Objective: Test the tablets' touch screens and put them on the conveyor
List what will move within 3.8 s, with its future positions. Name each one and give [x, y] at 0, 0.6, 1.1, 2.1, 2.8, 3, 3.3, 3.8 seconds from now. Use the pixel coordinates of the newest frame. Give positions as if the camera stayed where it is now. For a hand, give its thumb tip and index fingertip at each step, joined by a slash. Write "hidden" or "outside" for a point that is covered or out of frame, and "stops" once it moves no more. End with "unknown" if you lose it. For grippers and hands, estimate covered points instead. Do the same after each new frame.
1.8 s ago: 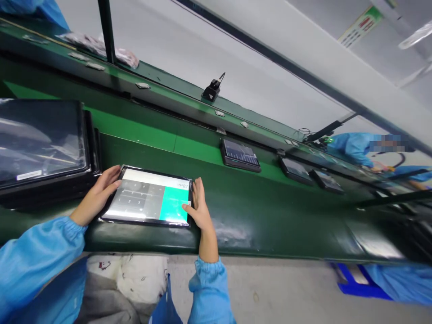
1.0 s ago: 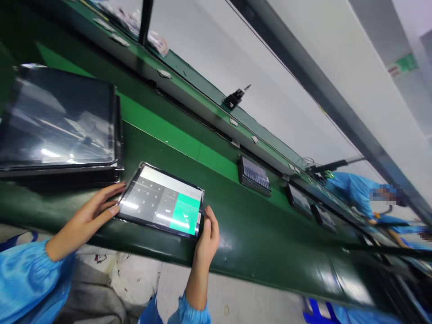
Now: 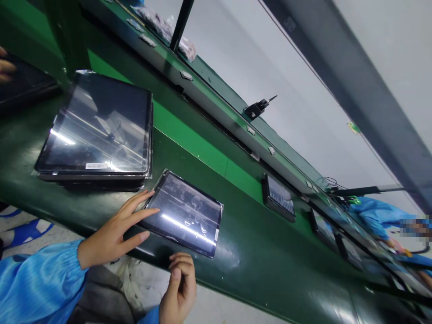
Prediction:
left hand: [145, 228]/[159, 211] [145, 230]/[159, 212] [148, 233]/[161, 212] [145, 216]/[152, 198] [147, 226]/[159, 215] [147, 228]/[161, 217] [148, 230]/[162, 218] [144, 225]/[154, 213]
right hand: [179, 268]/[169, 277] [180, 268]/[168, 282] [180, 269]/[169, 277] [172, 263]/[164, 276] [174, 262]/[162, 278] [179, 264]/[162, 282] [180, 264]/[164, 284] [172, 260]/[178, 245]

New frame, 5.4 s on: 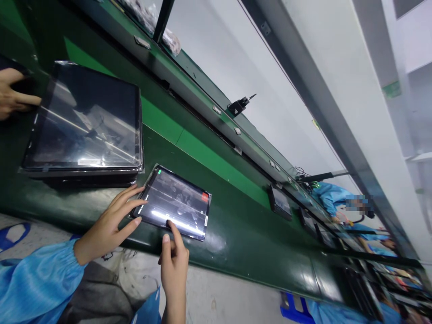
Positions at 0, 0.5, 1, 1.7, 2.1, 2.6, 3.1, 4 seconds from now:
right hand: [166, 236]/[171, 221] [176, 240]/[182, 226] [169, 235]/[171, 222] [176, 239]/[174, 223] [192, 223]/[187, 206] [211, 224]/[209, 212] [199, 228]/[199, 216] [201, 234]/[202, 222]

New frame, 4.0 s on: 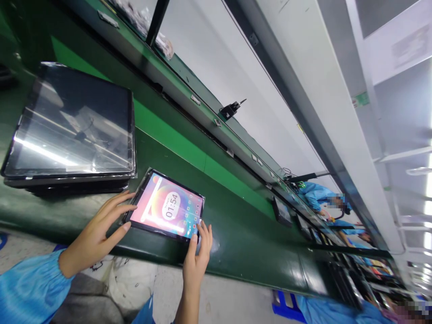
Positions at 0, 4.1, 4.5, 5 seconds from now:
left hand: [127, 221]/[135, 209] [135, 217]/[141, 200] [130, 215]/[135, 199] [131, 216]/[135, 199]
right hand: [194, 237]/[196, 225] [203, 226]/[204, 217] [201, 233]/[200, 223] [201, 227]/[200, 215]

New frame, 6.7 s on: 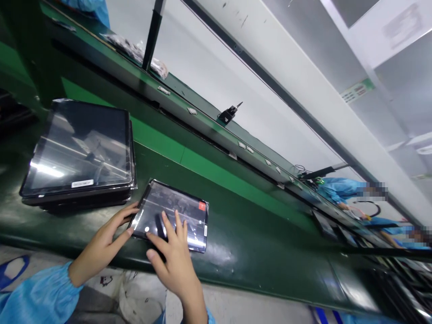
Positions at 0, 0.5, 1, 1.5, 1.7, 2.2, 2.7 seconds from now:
right hand: [151, 250]/[149, 233] [207, 223]/[203, 215] [201, 239]/[197, 228] [213, 222]/[211, 211] [211, 225]/[207, 214] [210, 216]/[208, 206] [203, 223]/[209, 210]

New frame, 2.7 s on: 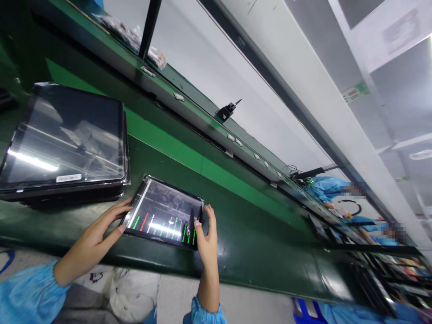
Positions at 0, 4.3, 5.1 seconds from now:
black tablet with protective film: [165, 212] [244, 172] [244, 172]
black tablet with protective film: [67, 135] [154, 199] [149, 199]
stack of black tablets: [66, 194] [141, 223] [144, 232]
left hand: [124, 223]/[131, 208] [138, 140]/[146, 149] [135, 145]/[142, 153]

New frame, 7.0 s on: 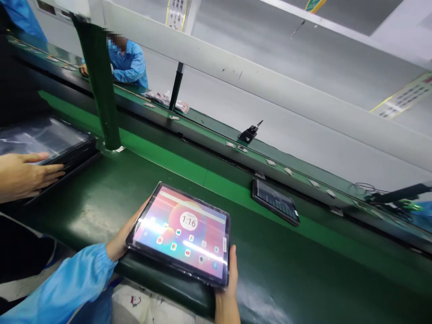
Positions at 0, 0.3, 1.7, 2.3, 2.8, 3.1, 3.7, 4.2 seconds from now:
black tablet with protective film: [182, 234] [177, 248] [192, 185] stops
left hand: [148, 213]/[156, 204] [133, 221]/[145, 214] [177, 166]/[174, 164] [180, 171]/[174, 162] [176, 168]/[172, 164] [172, 163]/[173, 164] [175, 170]/[175, 161] [178, 174]/[174, 161]
right hand: [233, 244]/[213, 236] [245, 266]/[225, 246] [215, 200]/[221, 185] [214, 199]/[221, 184] [215, 199]/[220, 184] [214, 196]/[220, 184] [219, 193]/[221, 185] [220, 192]/[222, 185]

